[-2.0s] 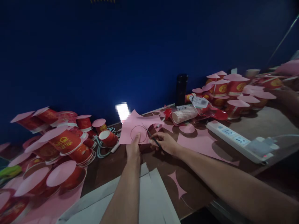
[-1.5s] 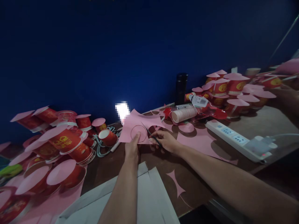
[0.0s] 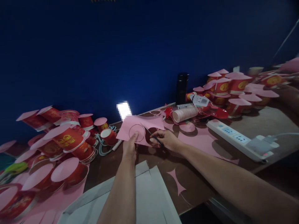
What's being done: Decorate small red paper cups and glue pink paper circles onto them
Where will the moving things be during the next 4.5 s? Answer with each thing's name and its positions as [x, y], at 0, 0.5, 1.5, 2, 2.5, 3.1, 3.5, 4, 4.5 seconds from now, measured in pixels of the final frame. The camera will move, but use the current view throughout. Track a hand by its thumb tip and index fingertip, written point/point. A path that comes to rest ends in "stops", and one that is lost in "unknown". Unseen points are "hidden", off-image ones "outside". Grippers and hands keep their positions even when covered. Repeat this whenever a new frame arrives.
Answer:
left hand: [138, 131]/[135, 129] [137, 132]/[134, 130] [134, 131]/[132, 129] [138, 131]/[136, 129] [137, 131]/[135, 130] [128, 130]/[127, 128] stops

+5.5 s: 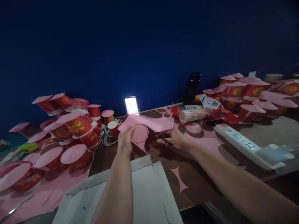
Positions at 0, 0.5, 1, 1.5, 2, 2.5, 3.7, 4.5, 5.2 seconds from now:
pink paper sheet: [143, 126] [143, 127] [144, 127] [145, 127] [150, 129] [152, 125] stops
black-handled scissors: [163, 139] [163, 140] [169, 138] [163, 142] [162, 137] [162, 133] stops
left hand: [135, 125]/[133, 124] [135, 125]/[132, 126] [134, 125]/[132, 126] [134, 125]/[131, 124] [142, 126]/[139, 124] [145, 126]/[141, 124] [144, 126]/[140, 124] [144, 127]/[142, 125] [144, 128]/[142, 126]
right hand: [157, 142]/[156, 137] [157, 142]/[156, 140] [176, 142]/[167, 143] [166, 144]/[161, 146] [164, 138]/[159, 139] [164, 135]/[159, 136] [163, 138]/[158, 135] [163, 139]/[158, 137] [163, 140]/[159, 138]

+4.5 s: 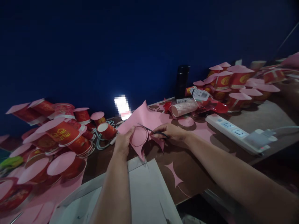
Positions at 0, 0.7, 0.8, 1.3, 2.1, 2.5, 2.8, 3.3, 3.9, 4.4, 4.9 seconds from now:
pink paper sheet: [143, 123] [143, 123] [143, 124] [143, 125] [144, 125] [145, 125] [145, 124] [145, 124] [146, 128] stops
left hand: [135, 126]/[133, 125] [135, 128]/[133, 126] [134, 128]/[133, 126] [134, 127]/[133, 126] [140, 131]/[138, 127] [139, 132]/[138, 128] [139, 132]/[138, 127] [139, 133]/[138, 129] [138, 133]/[137, 129] [138, 133]/[138, 129] [140, 134]/[140, 131]

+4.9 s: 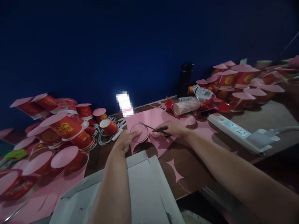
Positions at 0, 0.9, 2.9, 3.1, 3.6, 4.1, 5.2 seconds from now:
pink paper sheet: [149, 126] [150, 126] [153, 130] [153, 130] [156, 122] [153, 121] [152, 125]
black-handled scissors: [155, 130] [155, 130] [156, 131] [157, 131] [157, 123] [155, 122] [154, 125]
left hand: [142, 130]/[142, 128] [141, 132]/[142, 128] [143, 136]/[143, 130] [143, 137]/[144, 131] [127, 120]/[127, 120] [142, 121]/[145, 124] [142, 122]/[140, 124]
right hand: [156, 134]/[153, 132] [157, 134]/[153, 132] [158, 137]/[155, 134] [159, 136]/[154, 134] [156, 126]/[154, 124] [154, 126]/[151, 123] [153, 130]/[150, 125]

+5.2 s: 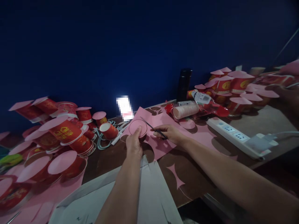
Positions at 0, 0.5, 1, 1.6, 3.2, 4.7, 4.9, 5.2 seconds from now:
pink paper sheet: [152, 129] [153, 130] [153, 130] [153, 130] [157, 132] [166, 138] stops

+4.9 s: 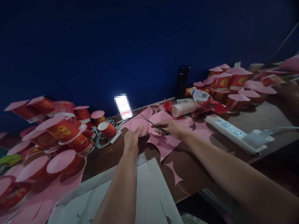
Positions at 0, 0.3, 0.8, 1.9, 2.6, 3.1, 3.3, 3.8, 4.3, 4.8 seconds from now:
left hand: [142, 125]/[140, 126] [141, 125]/[139, 125] [141, 125]/[139, 124] [138, 124]/[137, 123] [140, 124]/[139, 124] [139, 124]/[138, 123] [138, 124]/[137, 122] [136, 124]/[136, 123] [140, 125]/[139, 124] [140, 124]/[139, 123]

